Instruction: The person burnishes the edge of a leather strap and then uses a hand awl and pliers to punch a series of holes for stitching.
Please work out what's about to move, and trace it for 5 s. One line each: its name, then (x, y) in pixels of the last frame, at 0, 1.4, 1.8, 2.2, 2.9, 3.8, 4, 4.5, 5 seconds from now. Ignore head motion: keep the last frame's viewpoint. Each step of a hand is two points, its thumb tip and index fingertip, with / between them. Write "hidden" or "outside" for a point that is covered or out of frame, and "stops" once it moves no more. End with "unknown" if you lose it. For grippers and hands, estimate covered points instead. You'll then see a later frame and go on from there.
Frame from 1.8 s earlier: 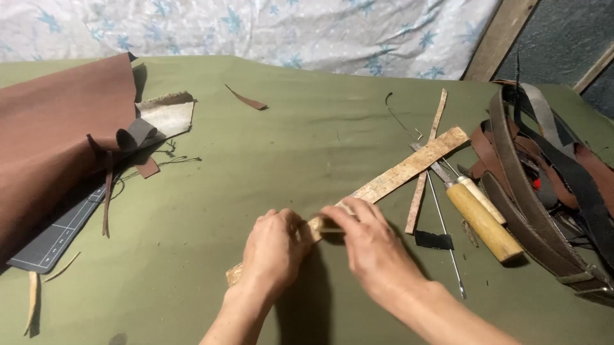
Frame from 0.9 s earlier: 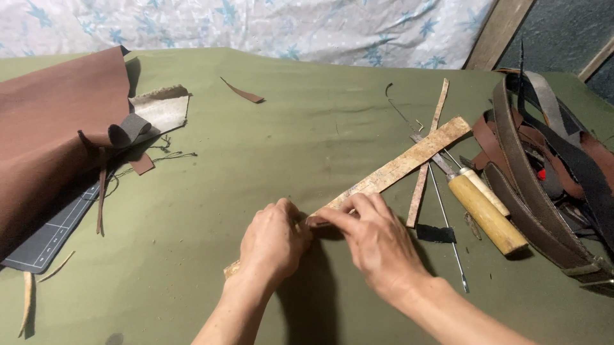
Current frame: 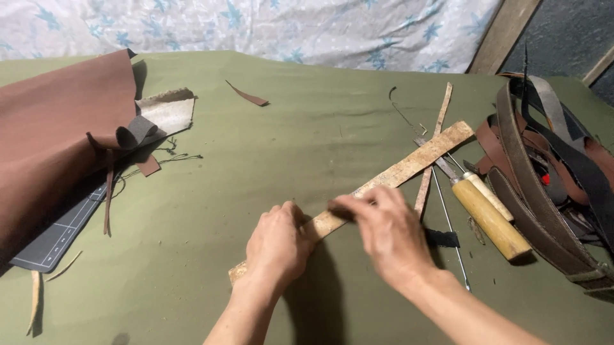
wide mottled tan strip: (352, 201) (354, 200) (353, 200) (352, 200) (325, 229) (327, 228) stops
piece of sandpaper: (343, 210) (320, 220) (323, 223) (338, 212) (366, 206) (355, 204) (318, 225) (311, 236) (315, 237)
left hand: (307, 232)/(302, 226) (302, 227)/(300, 230) (309, 228)/(301, 227) (310, 226)/(302, 226) (308, 240)/(281, 253) (308, 245)/(293, 254) (321, 238)/(291, 244) (289, 250)/(290, 244) (297, 248)/(294, 258)
right hand: (359, 215)/(336, 201) (344, 226)/(317, 212) (356, 226)/(323, 211) (358, 220)/(328, 209) (384, 223)/(368, 195) (373, 214)/(350, 196) (341, 248)/(316, 223) (332, 247)/(307, 227) (340, 247)/(314, 226)

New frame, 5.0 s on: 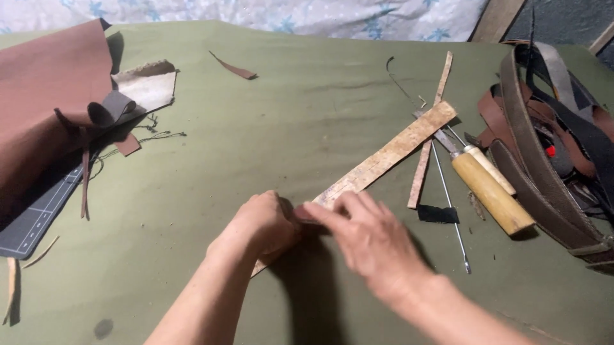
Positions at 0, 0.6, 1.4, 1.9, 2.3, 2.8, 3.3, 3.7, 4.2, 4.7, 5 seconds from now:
wide mottled tan strip: (323, 204) (325, 207) (317, 221) (319, 229) (319, 229) (323, 228) (320, 228) (318, 228) (318, 230) (322, 228) (305, 221)
piece of sandpaper: (309, 217) (318, 198) (360, 186) (338, 204) (329, 209) (341, 199) (314, 220) (322, 218) (354, 184) (390, 163) (318, 223)
left hand: (291, 228)/(287, 238) (307, 226)/(286, 238) (300, 266)/(281, 227) (317, 232)/(289, 247) (288, 249)/(294, 246) (291, 256)/(297, 247) (292, 246)/(296, 248) (327, 237)/(289, 252) (313, 239)/(289, 246) (318, 257)/(297, 229) (318, 237)/(297, 225)
right hand: (336, 227)/(308, 205) (333, 210)/(317, 184) (378, 203)/(356, 181) (373, 205)/(329, 192) (365, 208)/(325, 194) (370, 201)/(333, 192) (354, 225)/(314, 210) (354, 215)/(321, 205) (375, 193)/(353, 175) (395, 178)/(396, 155) (338, 233)/(311, 217)

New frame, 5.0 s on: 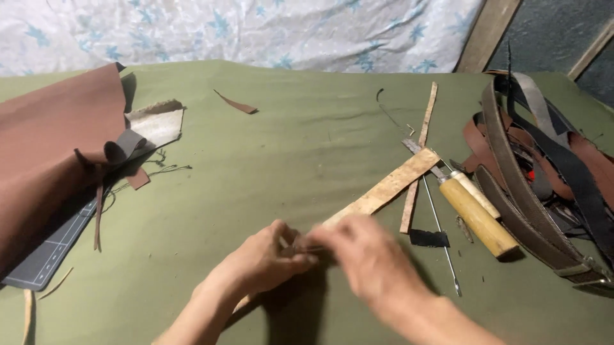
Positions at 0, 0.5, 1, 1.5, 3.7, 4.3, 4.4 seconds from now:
wide mottled tan strip: (302, 245) (299, 254) (279, 232) (193, 127) (179, 163) stops
piece of sandpaper: (313, 248) (326, 222) (422, 211) (420, 211) (440, 195) stops
black leather strap: (562, 161) (562, 161) (562, 161) (562, 161) hidden (538, 186) (536, 194)
left hand: (313, 262)/(294, 250) (307, 258)/(292, 251) (283, 223)/(280, 231) (207, 108)/(195, 106) (391, 318)/(334, 224) stops
right hand: (333, 257)/(307, 242) (337, 234)/(317, 220) (409, 232)/(444, 191) (410, 231)/(438, 199) unknown

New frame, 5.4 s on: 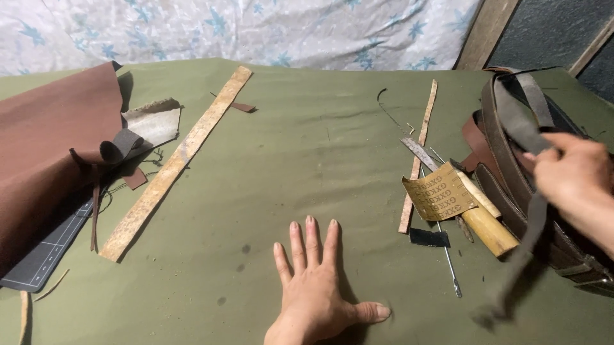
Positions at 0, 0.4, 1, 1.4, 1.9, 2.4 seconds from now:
black leather strap: hidden hidden (567, 234) (562, 219) (555, 161) hidden
gray leather strap: (542, 172) (548, 111) (548, 111) (548, 111) (548, 111) hidden
dark brown belt with buckle: (516, 184) (516, 184) (516, 184) (516, 184) (537, 189) hidden
right hand: (550, 153)/(542, 139) (552, 146)/(580, 110) (508, 170)/(520, 167) (536, 160)/(532, 157) (536, 193)/(541, 191) unknown

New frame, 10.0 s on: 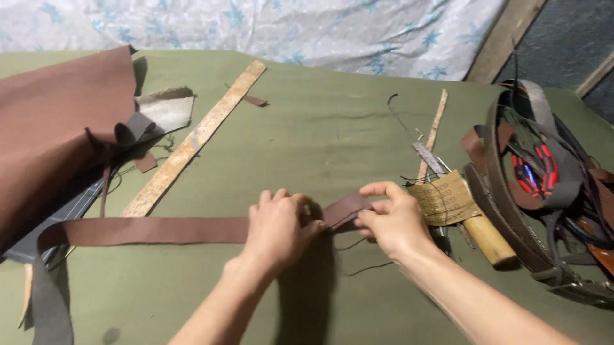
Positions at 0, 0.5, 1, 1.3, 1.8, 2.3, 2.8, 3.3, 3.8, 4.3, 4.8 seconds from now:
reddish-brown leather strap with thread: (144, 230) (186, 228) (194, 233) (199, 228) (303, 165) (420, 47) (406, 103) (361, 185) stops
left hand: (320, 227)/(313, 212) (317, 152)/(307, 165) (317, 52)/(324, 87) (321, 39)/(323, 63) outside outside (220, 171)/(213, 173) (224, 242)/(224, 243) (250, 204)/(246, 202) (274, 161)/(235, 179) (245, 191)/(252, 192)
right hand: (363, 217)/(363, 194) (322, 139)/(315, 121) (355, 45)/(335, 60) (302, 98)/(301, 102) (282, 141)/(291, 140) (494, 79)/(467, 69) (530, 44)/(520, 36) (286, 253)/(279, 212) (278, 274)/(275, 228) stops

